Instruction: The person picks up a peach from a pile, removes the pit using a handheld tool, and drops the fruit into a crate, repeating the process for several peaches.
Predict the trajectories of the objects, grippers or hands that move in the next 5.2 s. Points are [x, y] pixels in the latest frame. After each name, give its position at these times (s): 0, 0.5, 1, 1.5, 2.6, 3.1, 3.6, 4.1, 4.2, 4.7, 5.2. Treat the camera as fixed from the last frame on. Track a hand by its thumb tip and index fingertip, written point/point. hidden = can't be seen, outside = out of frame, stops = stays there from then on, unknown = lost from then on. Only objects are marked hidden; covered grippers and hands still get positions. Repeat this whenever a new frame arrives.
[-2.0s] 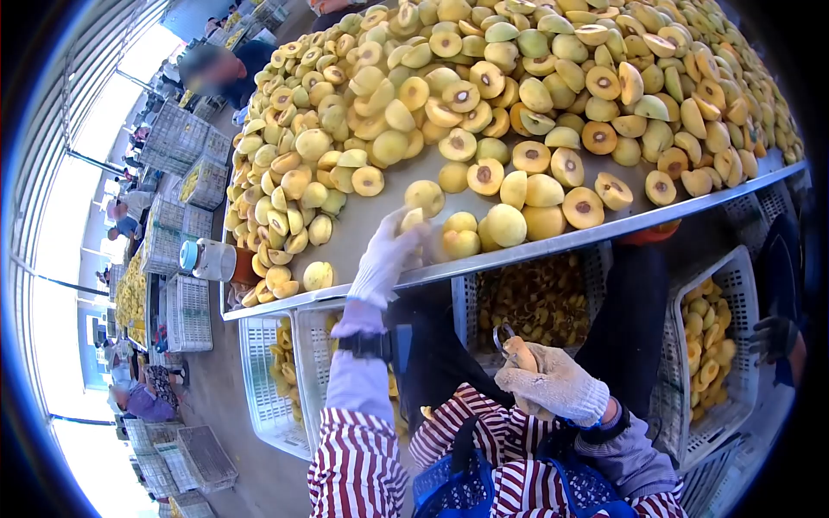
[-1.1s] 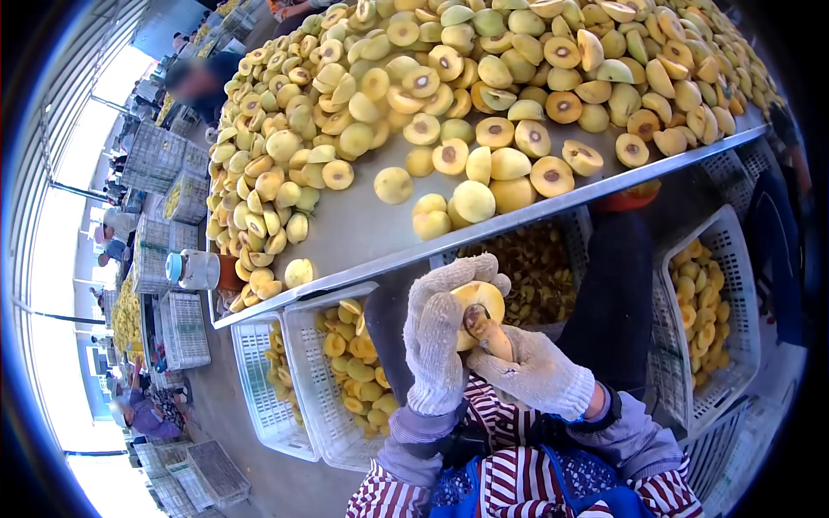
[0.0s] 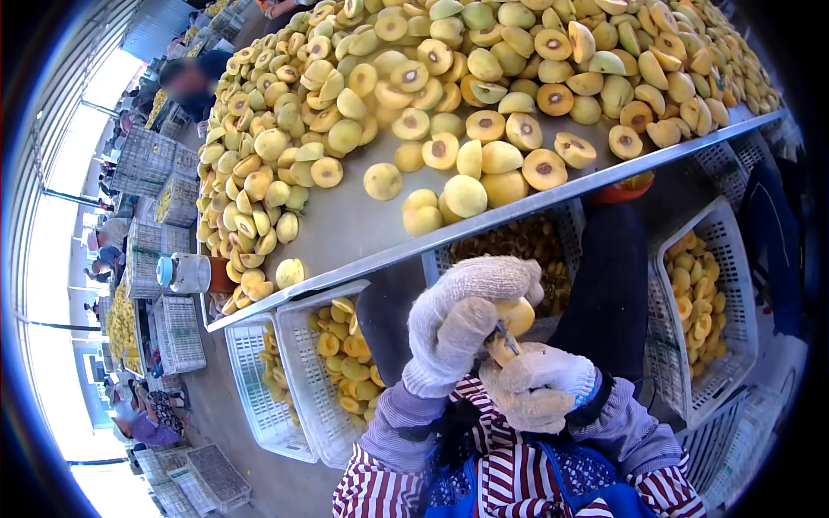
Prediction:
wooden-handled pitting tool: [503, 346] [518, 302] [508, 304] [492, 316] [447, 387] [413, 396] [456, 386] [500, 329] [504, 318] [502, 305] [501, 321]
yellow peach half: [422, 220] [422, 220] [401, 205] [469, 292] [424, 376] [366, 364] hidden hidden hidden hidden hidden
yellow peach half: [420, 202] [420, 202] [420, 202] [420, 202] [420, 202] [420, 202] [420, 202] [424, 188] [428, 186] [455, 257] [492, 298]
left hand: [487, 313]/[517, 279] [332, 290]/[315, 279] [400, 188]/[399, 187] [454, 280]/[463, 241] [391, 362]/[442, 337] [326, 322]/[377, 321] [425, 373]/[415, 352] [423, 200]/[412, 175] [432, 203]/[422, 168] [411, 235]/[452, 219] [454, 278]/[490, 256]
right hand: [500, 365]/[509, 394] [506, 335]/[513, 360] [492, 331]/[497, 342] [469, 344]/[471, 344] [428, 421]/[444, 435] [413, 427]/[425, 444] [430, 409]/[446, 408] [482, 354]/[481, 339] [488, 344]/[485, 334] [484, 328]/[490, 327] [485, 342]/[498, 334]

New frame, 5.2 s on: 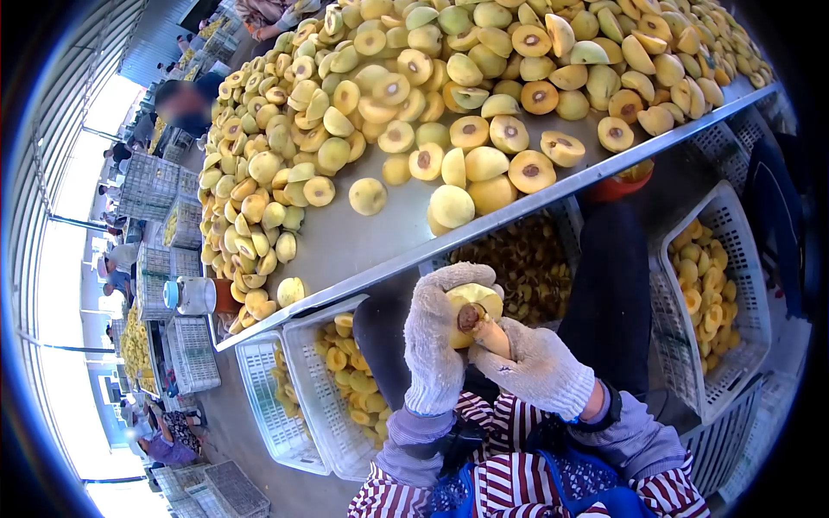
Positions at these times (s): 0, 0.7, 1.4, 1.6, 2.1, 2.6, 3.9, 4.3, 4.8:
wooden-handled pitting tool: [488, 333] [510, 342] [522, 360] [510, 344] [517, 322] [503, 317] [524, 344] [517, 347] [523, 350]
yellow peach half: [473, 311] [482, 309] [422, 327] hidden hidden hidden hidden hidden hidden
greenish-yellow peach half: [451, 206] [451, 206] [451, 206] [451, 206] [424, 185] [485, 290] hidden [522, 312] [514, 315]
left hand: [425, 294]/[469, 269] [485, 304]/[481, 269] [378, 294]/[420, 286] [344, 294]/[321, 281] [433, 191]/[423, 166] [442, 255]/[481, 241] [546, 309]/[541, 276] [532, 307]/[530, 272] [542, 310]/[536, 276]
right hand: [470, 355]/[487, 345] [487, 369]/[495, 382] [528, 385]/[525, 408] [506, 377]/[509, 392] [500, 350]/[509, 366] [484, 342]/[488, 335] [522, 356]/[531, 391] [513, 366]/[519, 398] [519, 363]/[530, 388]

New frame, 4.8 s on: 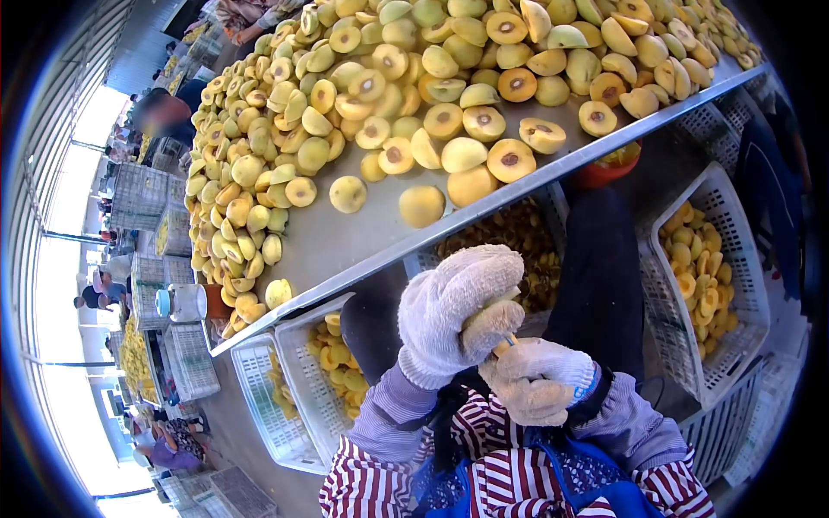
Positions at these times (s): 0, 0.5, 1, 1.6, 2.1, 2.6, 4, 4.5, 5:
wooden-handled pitting tool: [503, 344] [499, 346] [499, 347] [510, 319] [477, 324] [491, 313] [502, 324] [511, 328] [507, 345]
greenish-yellow peach half: [490, 308] [479, 306] [480, 306] [339, 315] hidden hidden hidden hidden hidden
yellow peach half: [421, 205] [421, 205] [421, 205] [421, 205] [403, 206] [383, 207] [482, 282] [487, 299] [520, 308]
left hand: [518, 302]/[510, 267] [510, 300]/[505, 266] [489, 314]/[505, 270] [303, 295]/[330, 270] [426, 217]/[428, 203] [346, 203]/[379, 184] [472, 306]/[464, 248] [519, 285]/[517, 250] [469, 288]/[532, 271]
right hand: [500, 357]/[511, 384] [495, 354]/[515, 382] [503, 355]/[514, 387] [500, 349]/[509, 373] [467, 346]/[467, 356] [474, 343]/[478, 341] [478, 352]/[482, 363] [495, 353]/[513, 382] [519, 351]/[511, 380]

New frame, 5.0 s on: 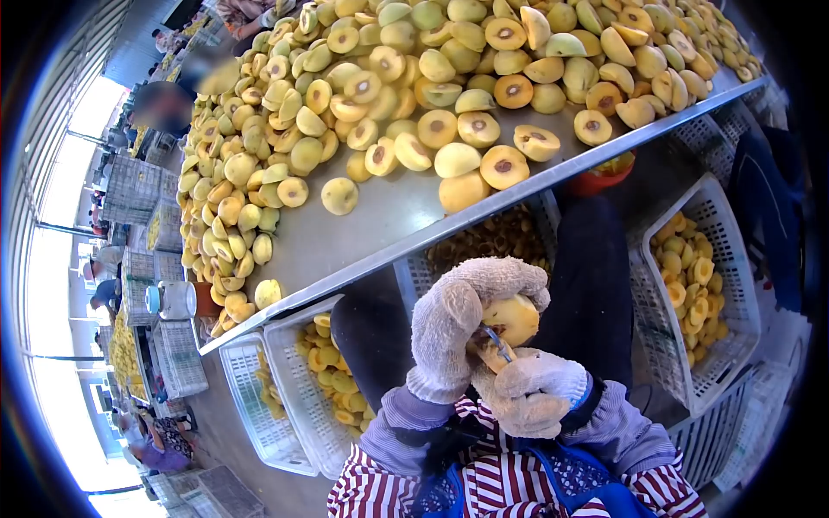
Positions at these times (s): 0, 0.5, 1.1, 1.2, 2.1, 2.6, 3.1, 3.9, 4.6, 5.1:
wooden-handled pitting tool: [496, 352] [504, 324] [494, 289] [497, 289] [466, 346] [479, 329] [445, 338] [382, 353] [435, 317] [479, 289]
yellow peach half: [510, 319] [325, 330] hidden hidden hidden hidden hidden hidden hidden hidden
yellow peach half: [438, 128] [438, 128] [438, 128] [438, 128] [438, 128] [438, 128] [438, 128] [438, 128] [438, 128] [387, 186]
left hand: [460, 298]/[523, 280] [285, 320]/[306, 296] [445, 129]/[429, 113] [448, 124]/[430, 109] [456, 332]/[457, 314] [453, 335]/[446, 306] [428, 357]/[433, 329] [364, 273]/[353, 274] [358, 256]/[354, 252] [402, 190]/[367, 171]
right hand: [508, 359]/[500, 387] [499, 353]/[517, 383] [484, 315]/[491, 336] [485, 313]/[493, 333] [453, 355]/[462, 366] [462, 337]/[464, 339] [439, 363]/[448, 366] [387, 369]/[387, 357] [430, 342]/[431, 322] [468, 314]/[468, 300]

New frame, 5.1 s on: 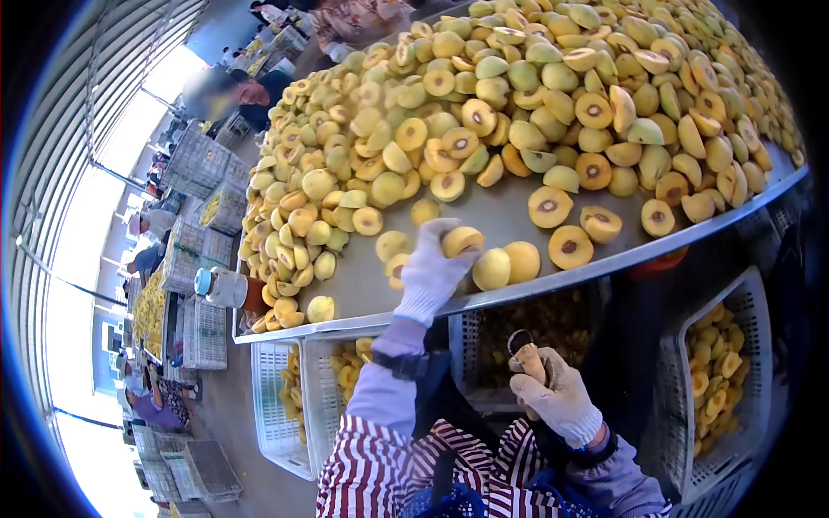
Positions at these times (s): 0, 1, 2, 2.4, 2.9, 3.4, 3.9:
wooden-handled pitting tool: [528, 359] [514, 389] [526, 382] [545, 383] [566, 368] [520, 389] [532, 397]
yellow peach half: [462, 242] [512, 365] [520, 361] [518, 365] [515, 369] [509, 365] [508, 365]
left hand: [478, 251]/[448, 225] [491, 358]/[502, 322] [493, 361]/[512, 319] [538, 377]/[548, 347] [528, 377]/[517, 328] [478, 356]/[501, 322] [484, 378]/[501, 316]
right hand: [513, 380]/[516, 366] [491, 410]/[501, 382] [505, 402]/[510, 391] [527, 404]/[523, 423] [543, 388]/[532, 376] [499, 410]/[505, 395] [510, 417]/[511, 423]

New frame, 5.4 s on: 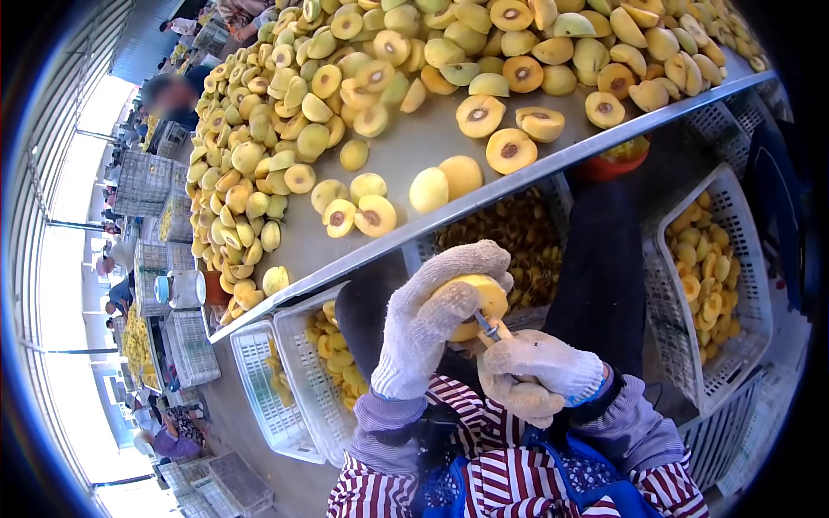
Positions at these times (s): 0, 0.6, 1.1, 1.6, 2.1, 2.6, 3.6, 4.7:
wooden-handled pitting tool: [492, 332] [507, 326] [514, 322] [516, 332] [499, 351] [455, 355] [468, 324] [471, 332]
yellow peach half: [474, 304] [479, 287] [500, 275] [505, 282] [491, 301] hidden hidden hidden
yellow peach half: [374, 215] [374, 215] [374, 215] [374, 215] [374, 215] [374, 215] [365, 213] [443, 310]
left hand: [473, 287]/[486, 254] [519, 287]/[502, 249] [528, 268]/[524, 245] [534, 278]/[532, 246] [439, 248]/[511, 248] [396, 351]/[359, 295] [370, 219]/[341, 201] [399, 310]/[429, 262]
right hand: [487, 349]/[507, 388] [515, 328]/[548, 381] [519, 312]/[511, 354] [523, 322]/[537, 370] [509, 352]/[514, 403] [446, 383]/[467, 401] [458, 352]/[463, 328] [456, 361]/[474, 333]

